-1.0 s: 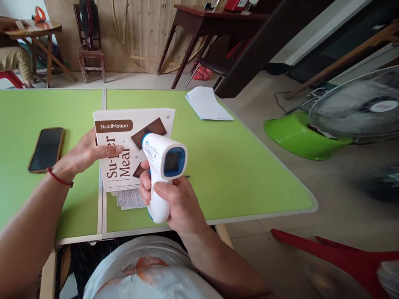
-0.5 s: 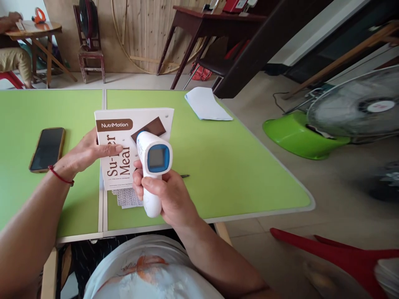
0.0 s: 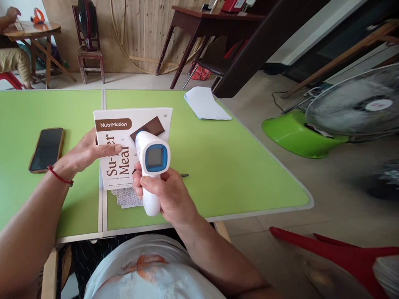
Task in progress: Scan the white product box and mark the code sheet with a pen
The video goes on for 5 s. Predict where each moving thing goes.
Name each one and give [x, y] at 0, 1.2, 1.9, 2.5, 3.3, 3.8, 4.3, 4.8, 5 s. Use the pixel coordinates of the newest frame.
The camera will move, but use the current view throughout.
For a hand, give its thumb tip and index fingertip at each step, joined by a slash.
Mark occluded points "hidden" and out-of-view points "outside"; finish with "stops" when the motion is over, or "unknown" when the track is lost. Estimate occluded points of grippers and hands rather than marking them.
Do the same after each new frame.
white NutriMotion product box: [132, 148] [123, 130] [129, 129] [122, 123] stops
white and blue handheld scanner: [152, 168] [192, 137] [168, 149] [175, 149] stops
black pen: [185, 175] [185, 175] [185, 175] [171, 174] [210, 157] [207, 159] stops
left hand: [124, 150]/[128, 133] [115, 139]/[112, 113] [122, 146]/[110, 115] unknown
right hand: [137, 179]/[140, 180] [176, 159]/[174, 148] [169, 155]/[165, 144] [177, 176]/[177, 176] [173, 168]/[177, 172] stops

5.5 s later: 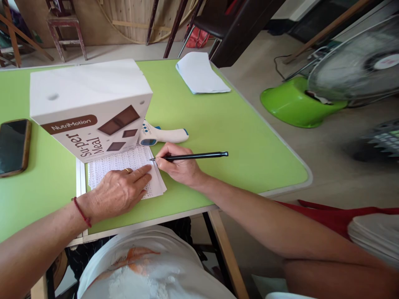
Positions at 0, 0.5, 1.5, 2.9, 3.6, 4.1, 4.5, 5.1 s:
white NutriMotion product box: [92, 110] [92, 110] [92, 110] [99, 115] [100, 116] [111, 130] [112, 134] [112, 134]
white and blue handheld scanner: [160, 135] [160, 135] [160, 135] [160, 135] [154, 135] [216, 108] [138, 164] [128, 160]
black pen: [190, 156] [191, 156] [191, 156] [152, 177] [168, 170] stops
left hand: [143, 187]/[147, 179] [143, 188]/[147, 179] [143, 187]/[147, 178] [95, 136]/[79, 100] [98, 151]/[96, 122] [96, 143]/[94, 114] [100, 148]/[100, 128] [102, 148]/[100, 125]
right hand: [158, 159]/[162, 163] [158, 159]/[163, 163] [160, 158]/[164, 162] [171, 165]/[172, 171] [165, 144]/[157, 133] [189, 141]/[180, 123] [128, 183]/[127, 170] [118, 178]/[117, 166]

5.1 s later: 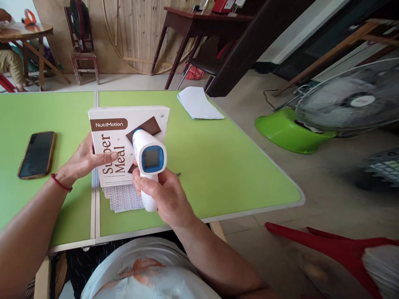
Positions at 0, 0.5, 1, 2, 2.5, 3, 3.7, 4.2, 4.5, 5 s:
white NutriMotion product box: [128, 146] [128, 146] [128, 146] [114, 121] [120, 126] [117, 124] stops
white and blue handheld scanner: [148, 164] [148, 164] [146, 165] [168, 143] [160, 149] [167, 150] stops
black pen: [178, 174] [178, 174] [178, 174] [178, 174] [178, 174] [178, 174] [196, 168] [193, 173] stops
left hand: [121, 156]/[119, 138] [120, 157]/[120, 140] [121, 160]/[120, 140] [111, 146]/[96, 117] [113, 150]/[102, 125] [125, 164]/[123, 145] [151, 193]/[155, 191] stops
right hand: [136, 180]/[134, 171] [135, 180]/[132, 170] [129, 182]/[129, 170] [172, 159]/[168, 138] [163, 157]/[160, 144] [175, 174]/[167, 172] [169, 172]/[169, 171] [167, 172]/[169, 178] stops

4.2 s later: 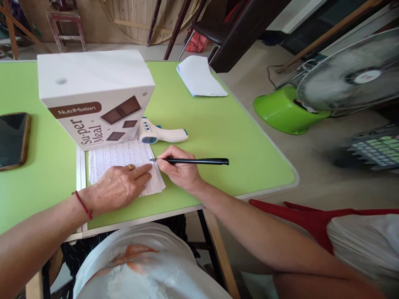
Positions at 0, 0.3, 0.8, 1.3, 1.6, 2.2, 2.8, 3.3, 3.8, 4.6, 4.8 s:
black pen: [190, 161] [189, 161] [188, 162] [188, 161] [188, 161] [189, 162] [192, 160] [192, 160] [193, 161] [148, 174] [144, 175]
left hand: [144, 182]/[147, 178] [143, 181]/[147, 179] [142, 181]/[146, 178] [142, 181]/[146, 178] [142, 181]/[145, 179] [143, 181]/[145, 178] [143, 181]/[145, 179] [143, 181]/[145, 179] [142, 181]/[145, 179] [80, 142]/outside [92, 134]/[65, 87]

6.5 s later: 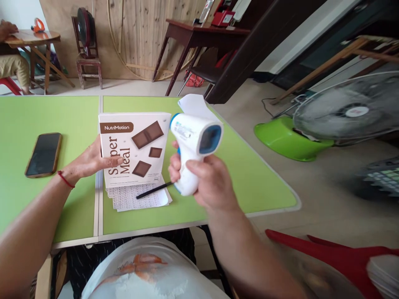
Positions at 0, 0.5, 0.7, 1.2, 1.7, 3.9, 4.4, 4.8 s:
white NutriMotion product box: [134, 150] [133, 150] [133, 150] [133, 150] [133, 150] [126, 129] stops
white and blue handheld scanner: [193, 149] [151, 167] [150, 166] [148, 167] [148, 167] [171, 156] stops
black pen: [155, 190] [155, 190] [155, 190] [155, 190] [155, 190] [160, 184] [198, 172] [195, 178]
left hand: [128, 162]/[129, 143] [128, 163]/[127, 156] [126, 164]/[127, 154] [127, 162]/[127, 150] [126, 163]/[127, 150] [139, 178]/[134, 175] [148, 193]/[153, 193] [147, 194]/[153, 192]
right hand: [178, 162]/[172, 154] [142, 177]/[139, 177] [140, 177]/[136, 174] [138, 177]/[136, 179] [139, 178]/[136, 178] [175, 180]/[174, 181] [170, 174]/[172, 176] [168, 176]/[171, 180]

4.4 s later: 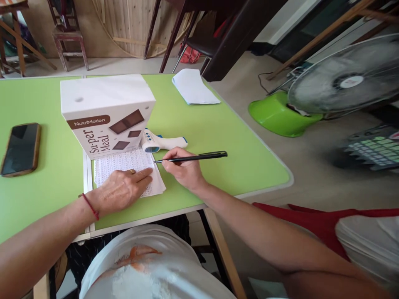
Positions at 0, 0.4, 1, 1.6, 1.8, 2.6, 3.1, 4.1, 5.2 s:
black pen: [191, 158] [188, 164] [187, 165] [187, 164] [188, 164] [188, 164] [190, 163] [190, 164] [147, 180]
left hand: [140, 184]/[145, 183] [139, 184]/[146, 182] [140, 184]/[147, 181] [140, 184]/[146, 182] [140, 184]/[146, 182] [139, 184]/[147, 182] [140, 184]/[147, 181] [140, 183]/[146, 182] [110, 141]/[94, 112]
right hand: [162, 162]/[164, 163] [160, 164]/[163, 168] [161, 164]/[164, 170] [161, 164]/[164, 170] [161, 164]/[164, 170] [162, 165]/[165, 169] [163, 163]/[166, 168] [163, 164]/[168, 168] [164, 172]/[156, 170]

